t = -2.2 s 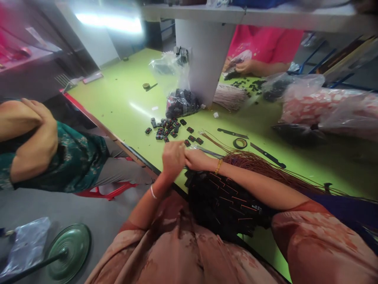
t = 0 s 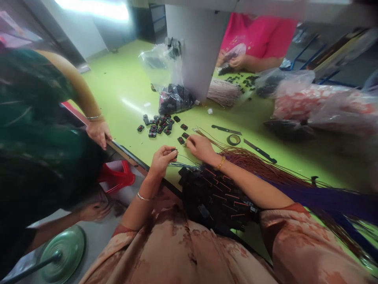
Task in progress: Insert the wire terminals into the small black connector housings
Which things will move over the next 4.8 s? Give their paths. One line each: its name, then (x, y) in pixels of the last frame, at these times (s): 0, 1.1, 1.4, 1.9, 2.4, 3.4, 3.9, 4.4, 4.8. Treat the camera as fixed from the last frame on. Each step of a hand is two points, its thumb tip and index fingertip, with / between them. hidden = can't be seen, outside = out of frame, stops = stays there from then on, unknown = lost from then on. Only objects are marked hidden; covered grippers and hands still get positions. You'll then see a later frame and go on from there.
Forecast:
small black connector housing: (175, 152) (182, 150) (185, 149) (188, 148) (189, 149) (202, 155) (196, 151) stops
left hand: (180, 152)/(175, 150) (184, 149)/(181, 147) (186, 146)/(184, 145) (188, 146)/(188, 144) (191, 147)/(188, 146) (207, 159)/(204, 154) (195, 147)/(195, 145) (195, 148)/(195, 145) (200, 149)/(197, 146)
right hand: (187, 145)/(187, 148) (197, 146)/(196, 146) (195, 146)/(195, 148) (195, 151)/(196, 152) (195, 151)/(196, 153) (202, 127)/(202, 128) (203, 149)/(203, 152) (201, 149)/(205, 156) (201, 149)/(205, 154)

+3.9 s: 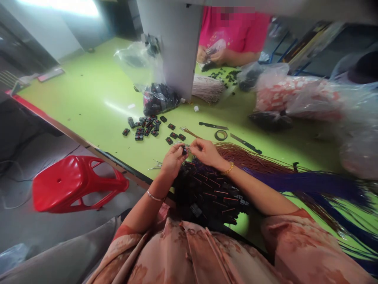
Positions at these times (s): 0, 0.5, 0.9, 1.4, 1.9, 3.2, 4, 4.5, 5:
left hand: (183, 147)/(183, 145) (183, 148)/(183, 145) (188, 149)/(185, 146) (191, 152)/(192, 149) (186, 160)/(189, 151) (161, 150)/(161, 145) (165, 151)/(162, 147) (164, 157)/(162, 152) (168, 155)/(166, 151)
right hand: (190, 149)/(191, 151) (189, 149)/(194, 155) (189, 148)/(194, 154) (193, 145)/(194, 150) (164, 161)/(167, 165) (168, 153)/(170, 153) (168, 153)/(170, 156) (179, 148)/(179, 149) (184, 148)/(185, 148)

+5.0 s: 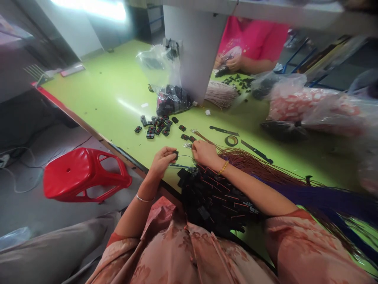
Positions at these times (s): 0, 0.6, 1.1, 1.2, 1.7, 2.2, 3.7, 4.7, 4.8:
small black connector housing: (176, 155) (180, 154) (187, 151) (188, 151) stops
left hand: (178, 154)/(176, 150) (182, 154)/(180, 150) (188, 151)/(187, 147) (189, 151)/(188, 147) (191, 153)/(188, 148) stops
right hand: (193, 149)/(194, 149) (195, 149)/(194, 150) (195, 153)/(196, 155) (195, 154)/(196, 156) (195, 155)/(196, 157) (195, 154)/(194, 156) (198, 151)/(199, 152) stops

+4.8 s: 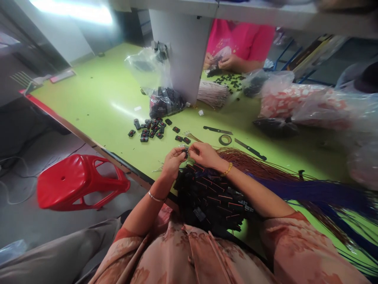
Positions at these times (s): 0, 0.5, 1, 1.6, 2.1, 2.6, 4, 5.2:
small black connector housing: hidden hidden hidden (147, 145) (166, 152) (167, 152) (170, 156) (178, 151)
left hand: (187, 153)/(185, 149) (208, 168)/(211, 161) (161, 150)/(163, 144) (151, 148)/(151, 141) (167, 154)/(165, 146) (167, 154)/(168, 146) (172, 157)/(172, 150) (178, 151)/(177, 145)
right hand: (192, 153)/(192, 155) (188, 147)/(189, 149) (168, 164)/(171, 167) (172, 150)/(173, 152) (175, 154)/(177, 155) (175, 155)/(177, 156) (187, 148)/(188, 148) (185, 152)/(188, 155)

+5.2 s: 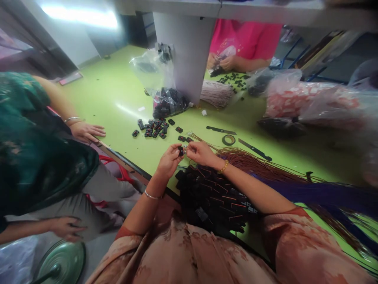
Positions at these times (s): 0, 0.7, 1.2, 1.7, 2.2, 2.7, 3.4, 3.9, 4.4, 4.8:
left hand: (181, 151)/(180, 146) (183, 151)/(180, 147) (184, 152)/(181, 147) (184, 151)/(181, 146) (183, 151)/(182, 146) (185, 151)/(183, 147) (189, 152)/(187, 147) (210, 180)/(212, 171) (157, 137)/(159, 135) (165, 147)/(164, 140)
right hand: (188, 152)/(191, 155) (187, 153)/(188, 155) (200, 137)/(200, 139) (193, 137)/(192, 139) (191, 151)/(192, 152) (191, 152)/(192, 152) (191, 146)/(192, 149) (176, 165)/(176, 167) (178, 155)/(176, 155) (179, 155)/(178, 156)

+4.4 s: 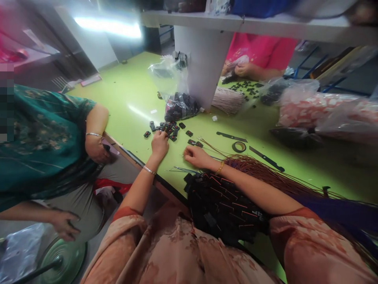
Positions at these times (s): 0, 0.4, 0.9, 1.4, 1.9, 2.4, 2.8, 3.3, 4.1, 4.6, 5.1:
small black connector housing: hidden (174, 147) (183, 153) (184, 154) (184, 159) (185, 158) (187, 155) (189, 154) stops
left hand: (167, 138)/(170, 137) (175, 149)/(174, 142) (183, 155)/(183, 148) (186, 156)/(183, 151) (187, 160)/(183, 155) (188, 159)/(185, 153) (189, 156)/(186, 151) (190, 155)/(189, 150) (193, 156)/(190, 151) stops
right hand: (188, 157)/(186, 158) (189, 157)/(188, 158) (189, 156)/(190, 157) (189, 157)/(190, 159) (197, 148)/(195, 151) (197, 154)/(198, 154) (197, 154)/(197, 155) (198, 156)/(197, 158) (195, 156)/(198, 161) (195, 158)/(196, 161) (205, 146)/(205, 148)

